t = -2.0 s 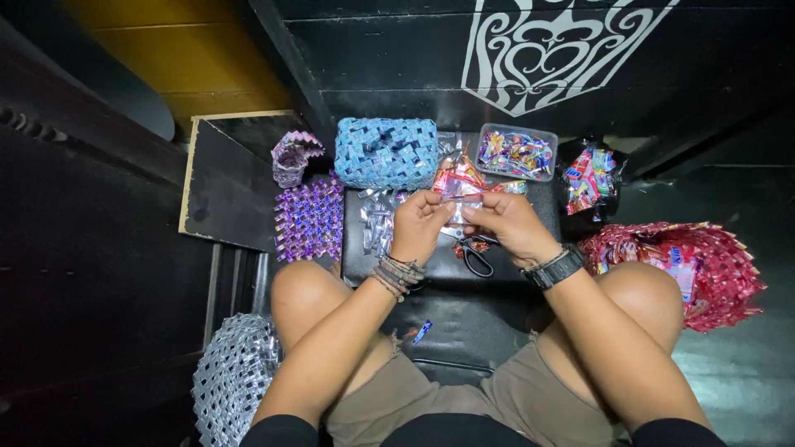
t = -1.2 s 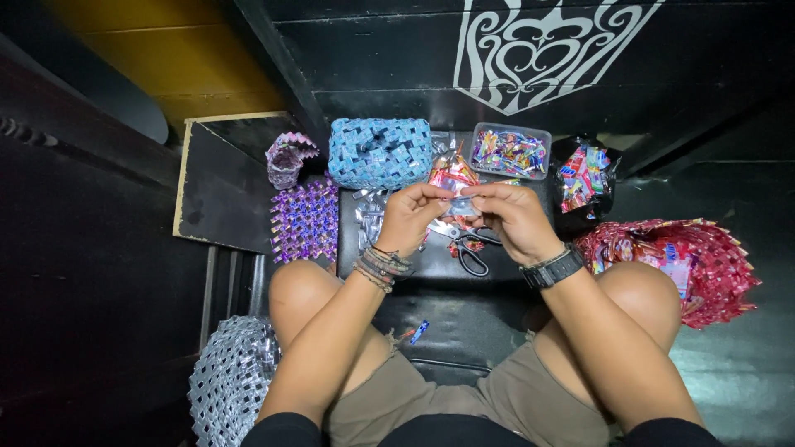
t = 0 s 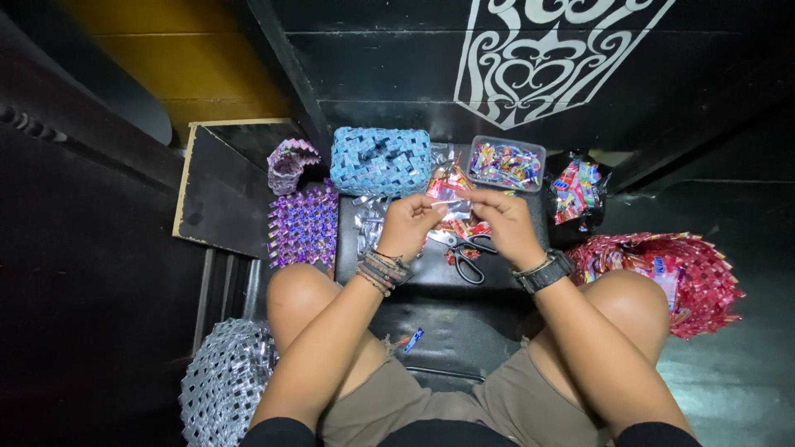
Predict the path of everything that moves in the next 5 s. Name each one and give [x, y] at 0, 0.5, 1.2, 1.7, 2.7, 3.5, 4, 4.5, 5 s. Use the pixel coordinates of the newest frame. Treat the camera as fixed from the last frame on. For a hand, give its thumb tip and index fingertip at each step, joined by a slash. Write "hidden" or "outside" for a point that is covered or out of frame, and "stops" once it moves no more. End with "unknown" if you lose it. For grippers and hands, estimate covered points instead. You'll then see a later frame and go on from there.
left hand: [445, 210]/[443, 203] [453, 209]/[453, 204] [452, 207]/[451, 206] [439, 199]/[447, 201] [443, 190]/[444, 191] [455, 200]/[456, 200] [445, 190]/[449, 193] [445, 192]/[448, 194] [459, 203]/[458, 200]
right hand: [476, 207]/[460, 194] [462, 209]/[462, 199] [459, 209]/[458, 207] [461, 199]/[461, 196] [478, 189]/[475, 187] [462, 201]/[463, 197] [464, 197]/[464, 195] [473, 198]/[475, 198] [476, 195]/[477, 200]

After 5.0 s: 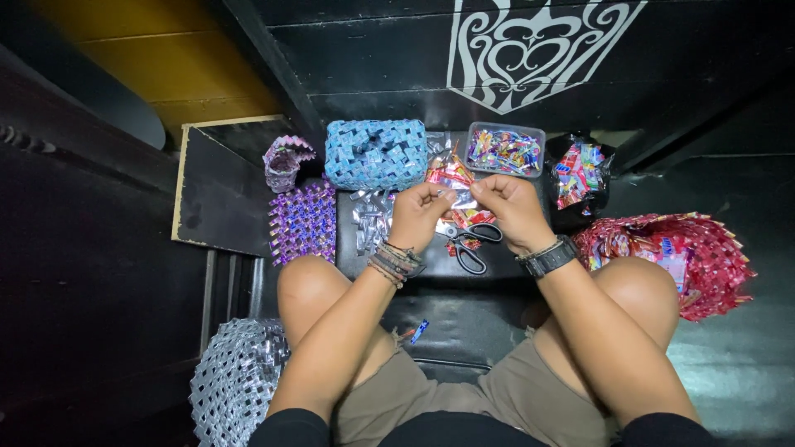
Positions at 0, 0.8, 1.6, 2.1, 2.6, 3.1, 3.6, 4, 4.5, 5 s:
small silver foil wrapper piece: [461, 196] [457, 191] [465, 186] [460, 182] [465, 186] [449, 197] [443, 192] [441, 195] [454, 196] [455, 216]
left hand: [454, 194]/[453, 191] [445, 185]/[452, 187] [453, 185]/[452, 187] [458, 194]/[458, 182] [458, 198]/[460, 186] [434, 195]/[441, 201] [438, 196]/[447, 199] [434, 192]/[442, 195] [444, 197]/[450, 209] [465, 202]/[455, 190]
right hand: [471, 185]/[473, 191] [469, 181]/[469, 188] [492, 170]/[476, 183] [482, 183]/[474, 173] [490, 180]/[479, 182] [465, 200]/[458, 192] [463, 203]/[454, 193] [458, 201]/[451, 193] [470, 197]/[469, 203] [466, 222]/[474, 229]

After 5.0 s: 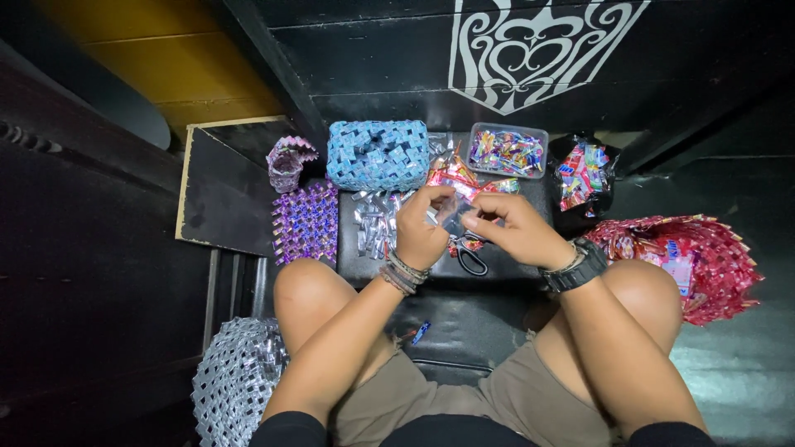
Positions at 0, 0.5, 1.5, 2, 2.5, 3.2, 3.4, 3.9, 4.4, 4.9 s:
small silver foil wrapper piece: [455, 217] [463, 203] [466, 216] [463, 236] [461, 292] [440, 260] [439, 261] [446, 267] [446, 258] [444, 220]
left hand: [465, 203]/[455, 191] [453, 189]/[442, 192] [459, 209]/[460, 203] [460, 233]/[451, 234] [457, 318]/[441, 285] [429, 259]/[424, 255] [426, 263]/[424, 259] [415, 260]/[416, 268] [424, 253]/[427, 253] [432, 227]/[436, 204]
right hand: [466, 224]/[474, 230] [467, 211]/[485, 184] [486, 211]/[484, 199] [474, 237]/[473, 226] [482, 304]/[492, 295] [459, 265]/[445, 255] [461, 263]/[451, 264] [506, 231]/[472, 218] [467, 260]/[458, 231] [458, 225]/[458, 206]

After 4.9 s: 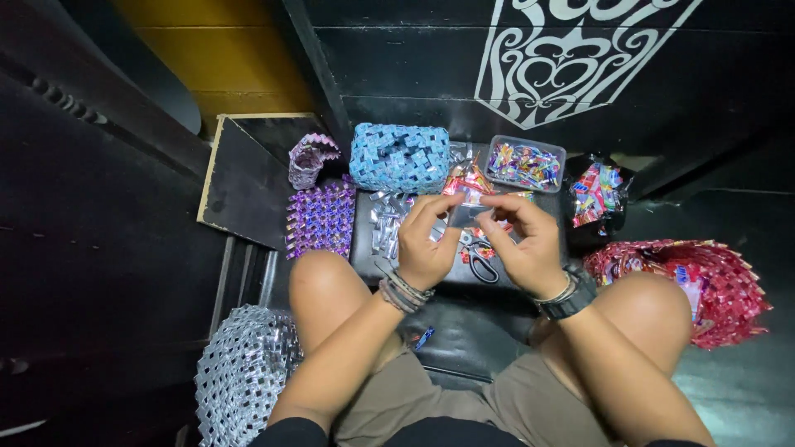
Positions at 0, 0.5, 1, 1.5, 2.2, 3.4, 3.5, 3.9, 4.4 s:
small silver foil wrapper piece: [468, 212] [482, 208] [465, 212] [463, 231] [478, 245] [472, 232] [473, 236] [473, 237] [463, 237]
left hand: [457, 217]/[463, 195] [465, 215]/[474, 193] [448, 209]/[459, 199] [453, 210]/[448, 235] [475, 232]/[471, 236] [459, 227]/[459, 231] [461, 227]/[461, 235] [463, 226]/[469, 238] [463, 223]/[459, 228]
right hand: [481, 218]/[483, 200] [498, 216]/[498, 192] [466, 232]/[482, 215] [471, 240]/[476, 226] [495, 238]/[495, 248] [491, 231]/[497, 236] [493, 232]/[488, 229] [490, 246]/[491, 247] [477, 257]/[480, 254]

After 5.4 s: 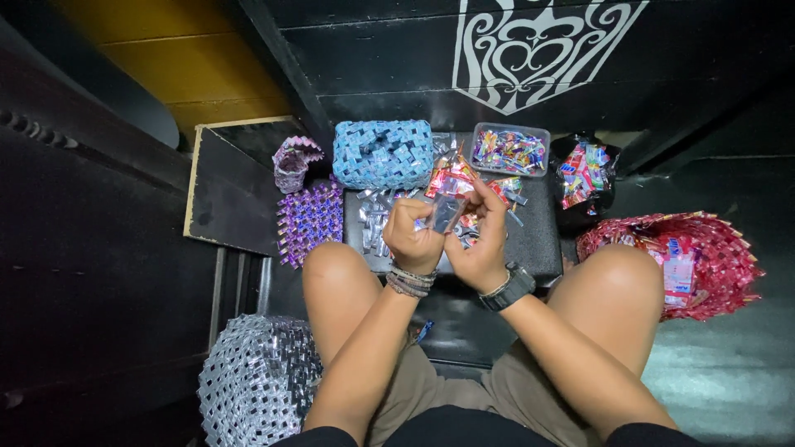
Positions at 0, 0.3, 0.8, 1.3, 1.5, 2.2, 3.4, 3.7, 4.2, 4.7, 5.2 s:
small silver foil wrapper piece: [446, 214] [462, 207] [466, 204] [468, 216] [469, 214] [474, 229] [499, 265] [494, 260] [492, 267] [501, 289] [521, 343]
left hand: [445, 197]/[433, 214] [450, 196]/[444, 220] [444, 203]/[447, 214] [453, 204]/[445, 204] [454, 199]/[444, 205] [463, 211]/[466, 212] [487, 258]/[489, 252] [485, 251]/[483, 250] [503, 280]/[464, 246] [507, 288]/[494, 265] [507, 342]/[503, 341]
right hand: [447, 228]/[479, 181] [476, 218]/[487, 186] [478, 202]/[488, 178] [488, 216]/[490, 204] [491, 214]/[495, 203] [495, 222]/[493, 217] [513, 269]/[517, 250] [498, 252]/[509, 255] [505, 271]/[518, 240] [517, 278]/[512, 267] [537, 354]/[537, 338]

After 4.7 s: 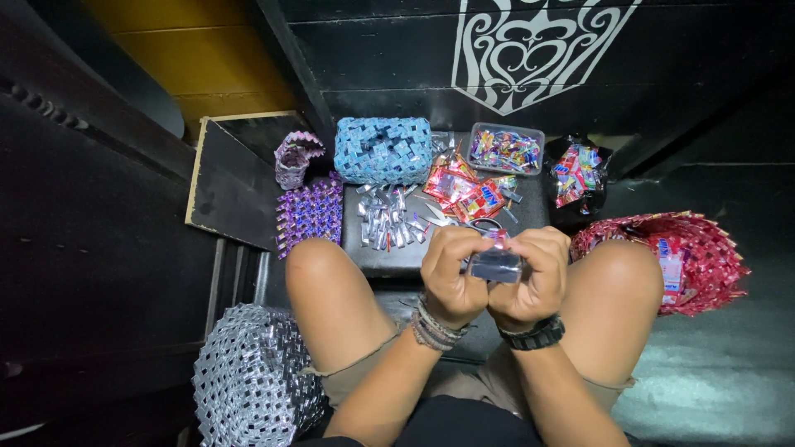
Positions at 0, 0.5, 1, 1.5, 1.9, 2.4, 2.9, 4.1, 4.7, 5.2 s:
small silver foil wrapper piece: [494, 263] [513, 308] [501, 288] [478, 245] [466, 229] [457, 186] [455, 171] stops
left hand: [500, 260]/[488, 241] [500, 307]/[496, 305] [478, 301]/[472, 298] [456, 238]/[453, 247] [447, 231]/[445, 238] [447, 188]/[450, 184] [449, 175]/[445, 173] [437, 172]/[438, 173] [451, 171]/[448, 169] [438, 167]/[439, 165]
right hand: [510, 252]/[506, 244] [527, 318]/[528, 303] [541, 317]/[523, 306] [494, 255]/[473, 229] [479, 236]/[485, 241] [462, 194]/[471, 195] [459, 172]/[463, 158] [471, 162]/[463, 171] [455, 167]/[456, 167] [460, 161]/[461, 162]

